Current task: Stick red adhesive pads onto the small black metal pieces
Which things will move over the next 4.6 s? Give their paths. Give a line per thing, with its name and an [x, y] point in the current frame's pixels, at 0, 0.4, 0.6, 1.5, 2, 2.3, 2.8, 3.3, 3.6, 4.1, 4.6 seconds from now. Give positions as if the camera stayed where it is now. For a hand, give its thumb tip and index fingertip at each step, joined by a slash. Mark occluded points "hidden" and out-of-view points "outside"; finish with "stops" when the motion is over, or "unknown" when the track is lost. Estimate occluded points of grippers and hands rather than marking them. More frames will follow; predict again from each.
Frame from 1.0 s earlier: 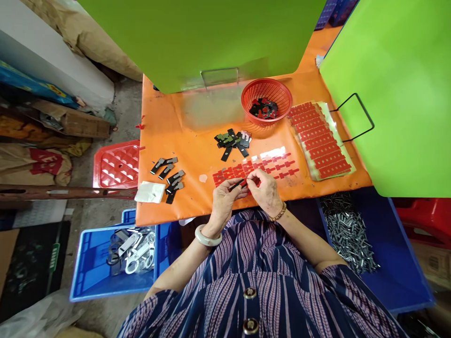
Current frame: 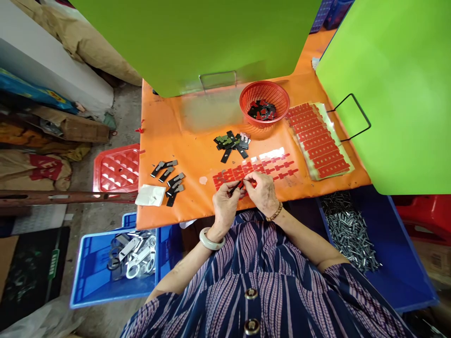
small black metal piece: [235, 187] [235, 187] [233, 188] [242, 205] [245, 219] [242, 226] [247, 168] hidden hidden hidden hidden
small black metal piece: hidden hidden hidden hidden hidden hidden hidden hidden [223, 141] [224, 151] [245, 191]
left hand: [242, 187]/[239, 183] [240, 187]/[238, 183] [238, 188]/[236, 185] [251, 204]/[244, 203] [253, 226]/[244, 216] [248, 234]/[239, 223] [230, 201]/[223, 196] [232, 190]/[228, 189] [232, 190]/[228, 190] [225, 186]/[221, 184] [246, 191]/[243, 194]
right hand: [245, 180]/[245, 184] [244, 181]/[245, 182] [250, 177]/[251, 175] [250, 201]/[253, 205] [254, 217]/[257, 219] [250, 222]/[253, 221] [255, 164]/[259, 165] [238, 146]/[237, 146] [229, 143]/[227, 143] [231, 149]/[231, 149] [254, 182]/[254, 182]

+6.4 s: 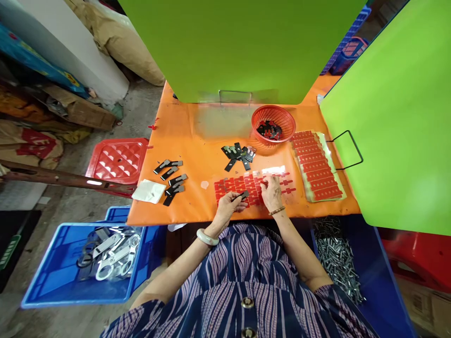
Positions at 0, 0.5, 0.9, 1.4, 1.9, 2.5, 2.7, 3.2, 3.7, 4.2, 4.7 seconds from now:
red adhesive pad: [264, 184] [265, 185] [266, 185] [265, 187] [256, 195] [254, 196] [254, 196] [252, 196] [252, 196] [248, 193] [246, 191]
left hand: [244, 196]/[241, 197] [244, 196]/[241, 196] [241, 198]/[242, 194] [243, 197]/[241, 192] [246, 200]/[244, 192] [249, 201]/[247, 193] [249, 201]/[248, 192] [248, 201]/[247, 192] [248, 200]/[247, 192] [246, 195]/[245, 191] [243, 193]/[243, 188]
right hand: [264, 185]/[263, 183] [261, 186]/[263, 188] [261, 185]/[265, 186] [261, 187]/[266, 187] [254, 196]/[257, 197] [252, 196]/[255, 197] [253, 197]/[256, 197] [251, 197]/[254, 197] [251, 196]/[254, 197] [250, 196]/[251, 198] [249, 194]/[248, 197]

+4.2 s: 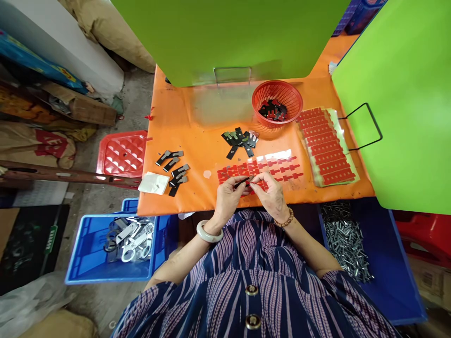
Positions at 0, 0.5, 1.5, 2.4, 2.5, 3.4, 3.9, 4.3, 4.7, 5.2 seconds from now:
small black metal piece: [244, 181] [243, 179] [241, 181] [239, 183] [239, 183] [240, 185] [242, 186] [260, 146] hidden hidden
red adhesive pad: [251, 180] [249, 178] [248, 179] [246, 181] [246, 182] [246, 186] [245, 188] hidden hidden hidden
left hand: [248, 182]/[248, 178] [245, 180]/[245, 175] [247, 182]/[245, 178] [246, 183]/[243, 179] [246, 183]/[243, 179] [247, 184]/[243, 183] [247, 188]/[243, 184] [238, 180]/[236, 177] stops
right hand: [253, 183]/[254, 185] [252, 181]/[251, 184] [254, 178]/[252, 180] [251, 178]/[251, 167] [251, 178]/[251, 168] [247, 180]/[247, 186] [246, 186]/[250, 189] [264, 143]/[266, 145] [253, 139]/[254, 137] [251, 144]/[257, 135]

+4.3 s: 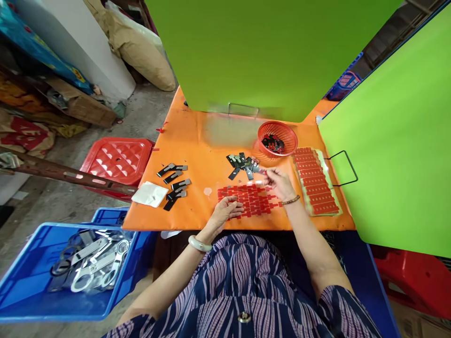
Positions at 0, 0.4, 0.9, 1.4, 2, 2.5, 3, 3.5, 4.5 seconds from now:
small black metal piece: hidden hidden [253, 166] [251, 192] [249, 204] stops
left hand: [239, 201]/[237, 198] [237, 202]/[236, 200] [238, 203]/[236, 201] [247, 201]/[242, 198] [252, 206]/[249, 204] stops
right hand: [267, 171]/[268, 173] [255, 165]/[256, 163] [253, 169]/[259, 162] [256, 186]/[261, 188] [273, 204]/[269, 202] [269, 202]/[265, 203] [269, 202]/[266, 203] stops

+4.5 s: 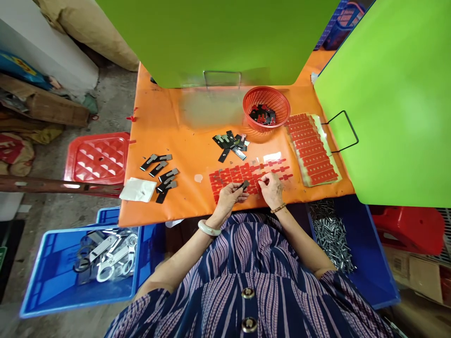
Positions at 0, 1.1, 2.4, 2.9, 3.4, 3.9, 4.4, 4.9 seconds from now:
red adhesive pad: [264, 181] [256, 184] [252, 185] [251, 185] [251, 185] [249, 185] [246, 183] [241, 181]
left hand: [244, 188]/[243, 187] [244, 193]/[242, 183] [245, 191]/[243, 181] [247, 191]/[245, 182] [247, 191]/[244, 181] [246, 190]/[244, 181] [246, 186]/[243, 181] [240, 184]/[239, 178]
right hand: [261, 181]/[263, 183] [253, 184]/[257, 185] [251, 185]/[254, 187] [251, 184]/[253, 187] [250, 184]/[253, 186] [249, 184]/[252, 187] [247, 184]/[249, 187] [243, 186]/[243, 190]

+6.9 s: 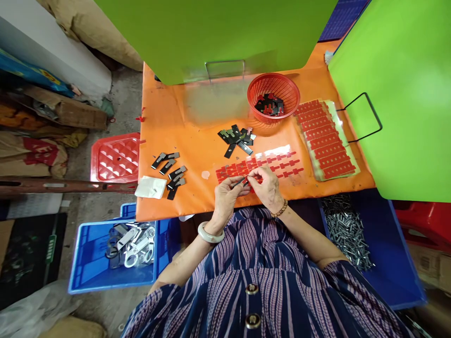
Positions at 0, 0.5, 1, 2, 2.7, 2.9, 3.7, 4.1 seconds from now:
small black metal piece: [240, 181] [241, 183] [249, 186] hidden hidden hidden hidden hidden
left hand: [247, 182]/[243, 179] [248, 184]/[244, 179] [256, 186]/[250, 184] [235, 182]/[236, 178] [237, 183]/[235, 172] [234, 181]/[233, 170] stops
right hand: [249, 177]/[250, 180] [253, 173]/[252, 178] [254, 182]/[257, 188] [268, 131]/[268, 128] [278, 173]/[276, 162] [274, 175]/[274, 165] stops

